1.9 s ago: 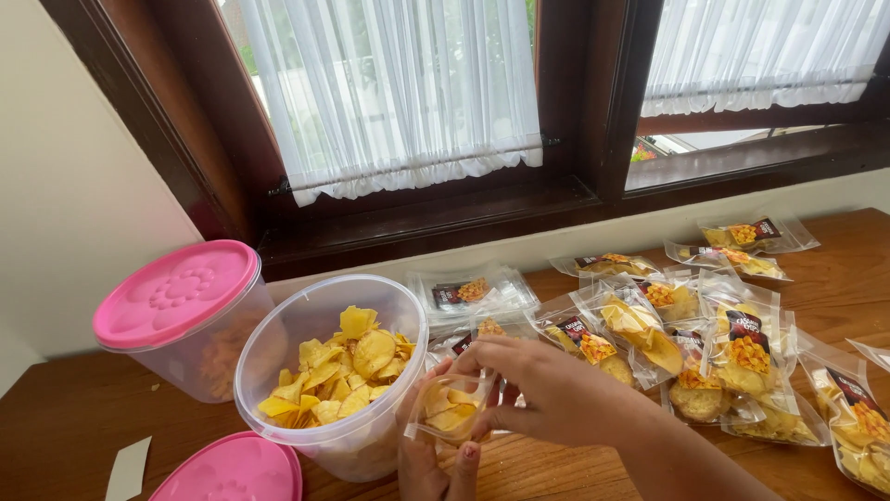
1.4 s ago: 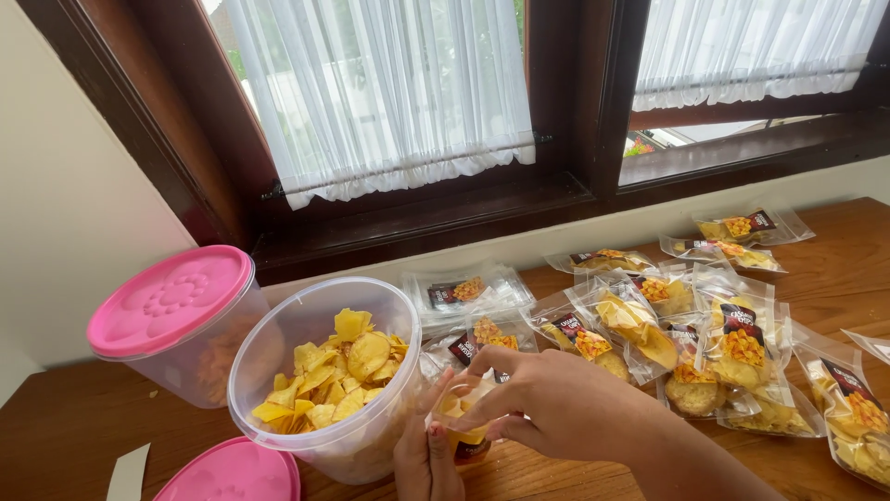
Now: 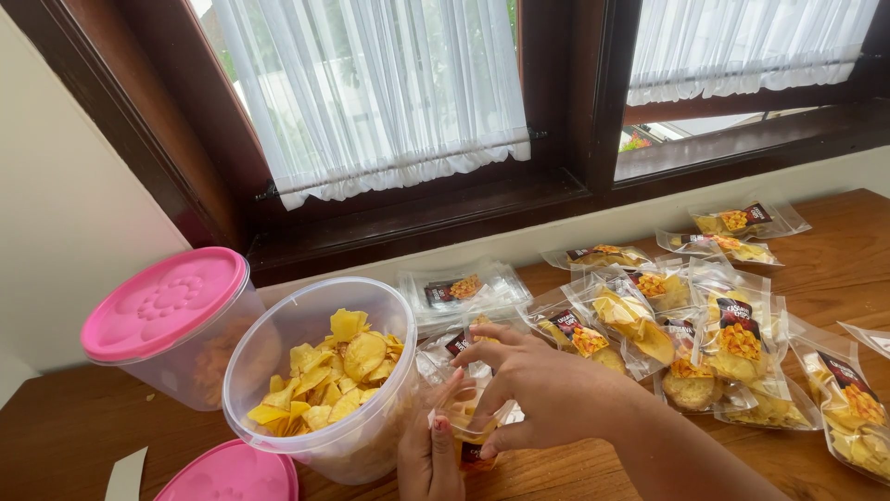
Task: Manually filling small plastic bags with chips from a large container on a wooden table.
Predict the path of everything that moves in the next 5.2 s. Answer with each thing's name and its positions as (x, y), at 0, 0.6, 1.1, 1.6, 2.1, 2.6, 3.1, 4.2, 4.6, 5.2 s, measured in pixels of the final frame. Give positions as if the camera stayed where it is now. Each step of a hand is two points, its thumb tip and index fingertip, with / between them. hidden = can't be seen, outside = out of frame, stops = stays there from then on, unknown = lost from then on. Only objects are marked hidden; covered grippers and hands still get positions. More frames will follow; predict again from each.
clear labeled bag filled with cassava chips: (470, 424) (476, 425) (468, 424) (471, 431) (472, 431) (473, 418) (473, 420) (472, 422) (470, 428) (516, 443)
left hand: (440, 412)/(459, 374) (439, 409)/(454, 374) (430, 408)/(448, 369) (432, 407)/(453, 370) (437, 410)/(451, 368) (451, 413)/(454, 367) (448, 416)/(456, 366) (435, 407)/(444, 362) (418, 405)/(432, 365) (481, 429)/(494, 387)
right hand: (485, 461)/(478, 442) (485, 431)/(478, 397) (488, 398)/(514, 388) (486, 392)/(495, 397) (479, 407)/(478, 391) (485, 411)/(472, 397) (496, 428)/(486, 424) (499, 407)/(490, 376) (481, 397)/(492, 387) (531, 408)/(533, 411)

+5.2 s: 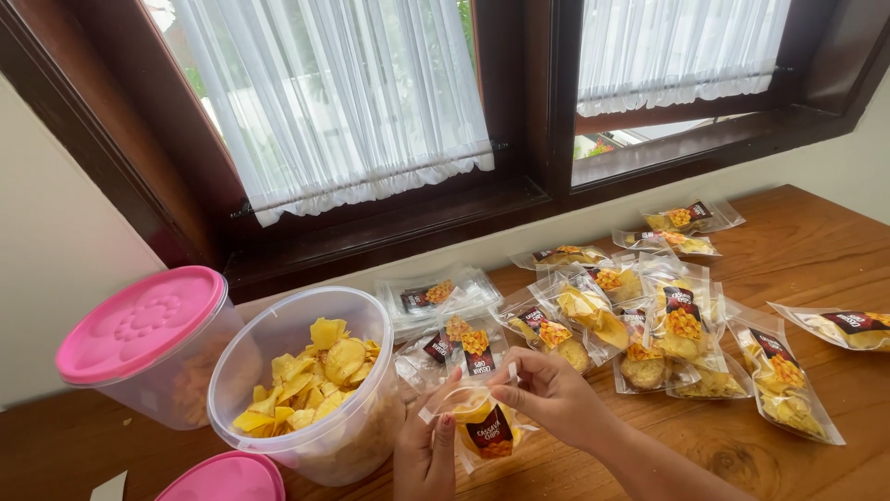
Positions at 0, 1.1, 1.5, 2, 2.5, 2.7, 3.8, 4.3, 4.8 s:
clear labeled bag filled with cassava chips: (481, 422) (513, 450) (506, 448) (500, 446) (494, 451) (499, 428) (503, 447) (685, 469) outside
left hand: (449, 411)/(461, 375) (480, 436)/(487, 387) (487, 458)/(467, 378) (470, 437)/(486, 393) (462, 450)/(476, 398) (479, 432)/(476, 388) (475, 425)/(483, 398) unknown
right hand: (493, 390)/(496, 393) (495, 437)/(493, 426) (497, 445)/(481, 413) (504, 448)/(494, 423) (507, 450)/(491, 439) (506, 418)/(512, 404) (506, 421)/(503, 411) (826, 406)/(793, 411) outside

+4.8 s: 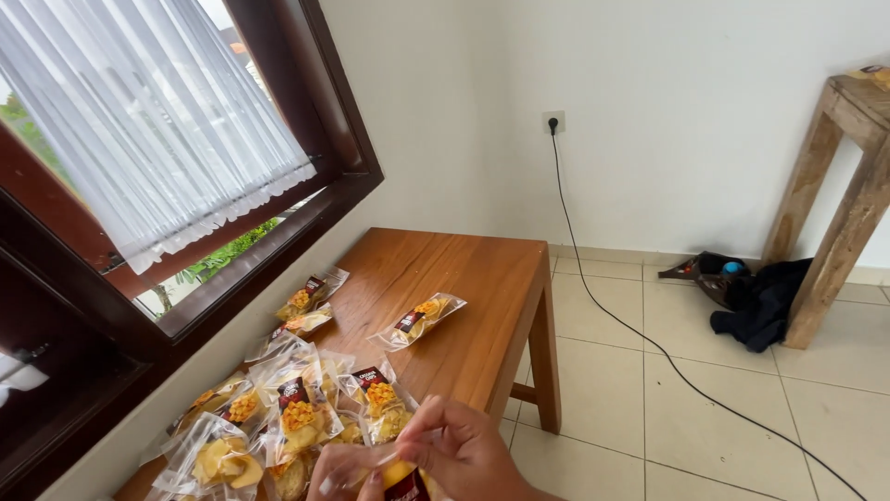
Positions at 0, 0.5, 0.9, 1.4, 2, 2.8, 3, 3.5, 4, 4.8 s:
clear labeled bag filled with cassava chips: (396, 477) (402, 462) (412, 461) (412, 471) outside (215, 459) (237, 440) (222, 474) (213, 483) (213, 483)
left hand: (378, 468)/(374, 458) (350, 432)/(387, 419) (376, 434)/(389, 413) (375, 446)/(384, 430) outside outside outside outside outside outside
right hand: (401, 447)/(408, 443) (418, 422)/(419, 412) (408, 429)/(421, 434) (393, 442)/(403, 441) outside (192, 429)/(199, 429) (218, 405)/(239, 388) (202, 423)/(212, 393) outside outside

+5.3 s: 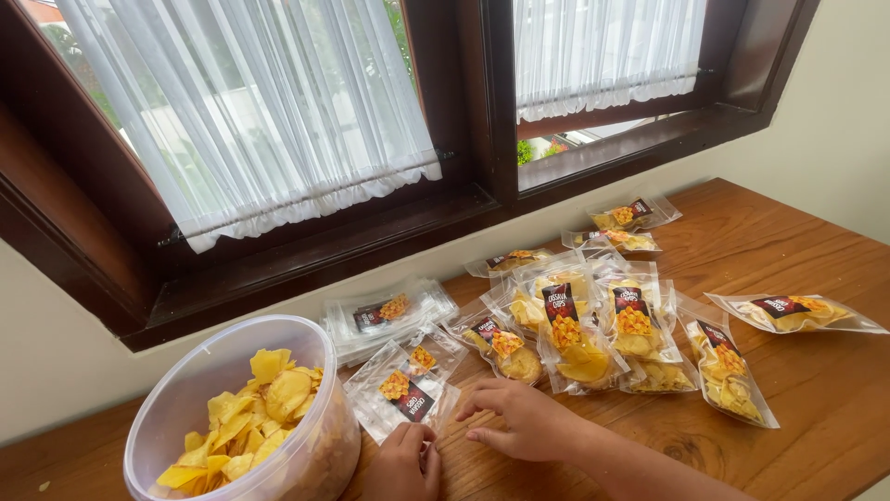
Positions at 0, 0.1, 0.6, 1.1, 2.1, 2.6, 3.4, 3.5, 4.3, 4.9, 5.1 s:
clear labeled zip bag: (405, 395) (407, 394) (416, 398) (417, 389) (421, 398) (409, 403) (419, 399) (420, 402) (417, 413) (447, 439) (461, 449)
left hand: (434, 447)/(435, 443) (434, 447)/(436, 442) (437, 440)/(440, 438) (439, 439)/(441, 437) (445, 445)/(441, 458) (449, 441)/(444, 456) (450, 438)/(453, 426) (434, 438)/(437, 435) (465, 447)/(460, 452) (488, 479)/(428, 398) (512, 481)/(449, 401)
right hand: (468, 435)/(460, 422) (467, 437)/(458, 424) (446, 431)/(452, 380) (449, 432)/(445, 364) (455, 437)/(462, 448) (449, 419)/(447, 427) (453, 427)/(442, 432) (458, 420)/(463, 432) (467, 422)/(442, 416) (463, 464)/(440, 410) (461, 471)/(445, 425)

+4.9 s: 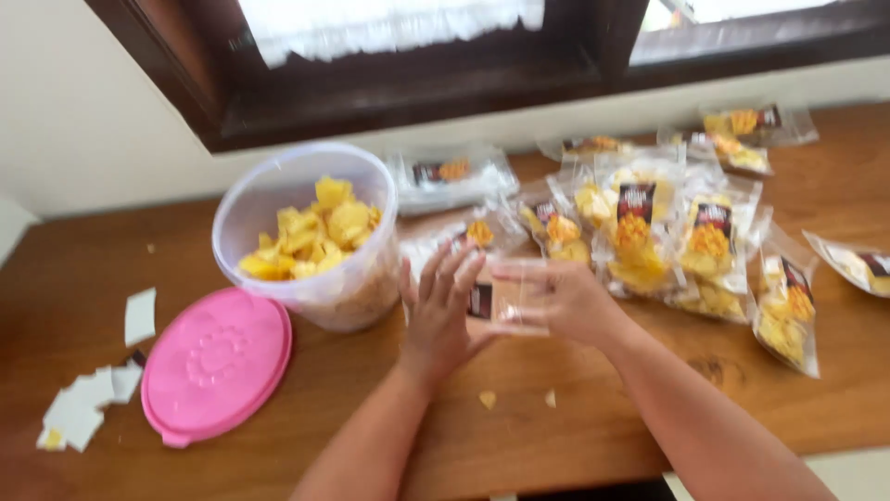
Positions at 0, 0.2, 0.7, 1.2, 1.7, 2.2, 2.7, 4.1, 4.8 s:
clear labeled zip bag: (487, 298) (498, 309) (464, 307) (468, 321) (466, 321) (466, 319) (460, 319) (466, 320) (474, 340)
left hand: (520, 337)/(482, 257) (540, 345)/(501, 265) (506, 335)/(445, 276) (513, 352)/(450, 284) (513, 360)/(447, 280) (506, 365)/(442, 278) (504, 364)/(439, 277) (507, 369)/(443, 278) (502, 375)/(470, 286)
right hand: (498, 320)/(489, 271) (495, 326)/(490, 285) (529, 290)/(539, 294) (517, 277)/(526, 259) (514, 277)/(519, 269) (513, 278)/(511, 266) (515, 275)/(510, 261) (513, 283)/(504, 269) (344, 227)/(325, 203)

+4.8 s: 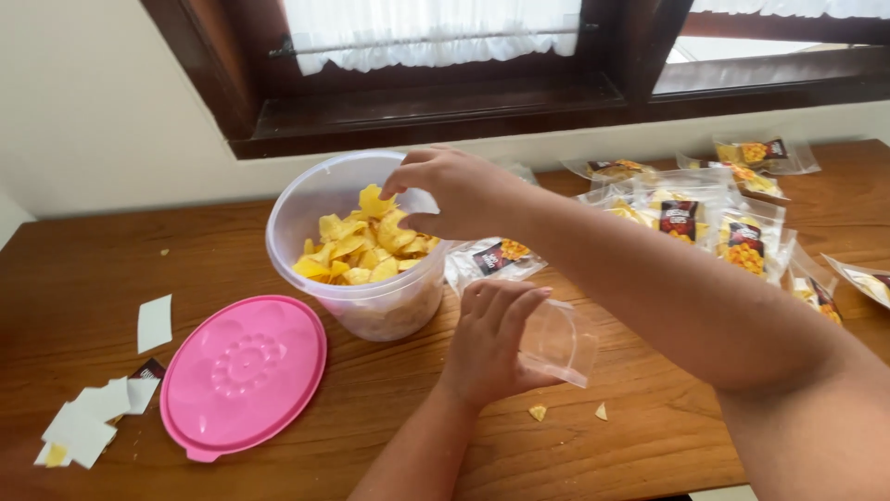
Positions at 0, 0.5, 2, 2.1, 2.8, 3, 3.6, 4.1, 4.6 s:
clear labeled zip bag: (549, 341) (544, 337) (542, 337) (544, 335) (524, 312) (518, 304) (519, 295) (517, 296) (530, 328)
small handful of yellow chips: hidden hidden (376, 234) (379, 236) (399, 175) (458, 174) (537, 273) (500, 308) (451, 324)
left hand: (579, 376)/(545, 286) (568, 370)/(544, 289) (567, 368)/(542, 288) (566, 367)/(540, 288) (561, 359)/(515, 264) (560, 351)/(502, 258) (557, 327)/(493, 264) (562, 329)/(490, 265) (575, 363)/(544, 283)
right hand: (409, 225)/(389, 200) (421, 249)/(391, 238) (408, 275)/(381, 250) (404, 272)/(380, 255) (390, 189)/(393, 167) (446, 182)/(453, 160) (549, 266)/(544, 261) (538, 283)/(541, 283) (457, 259)/(455, 244)

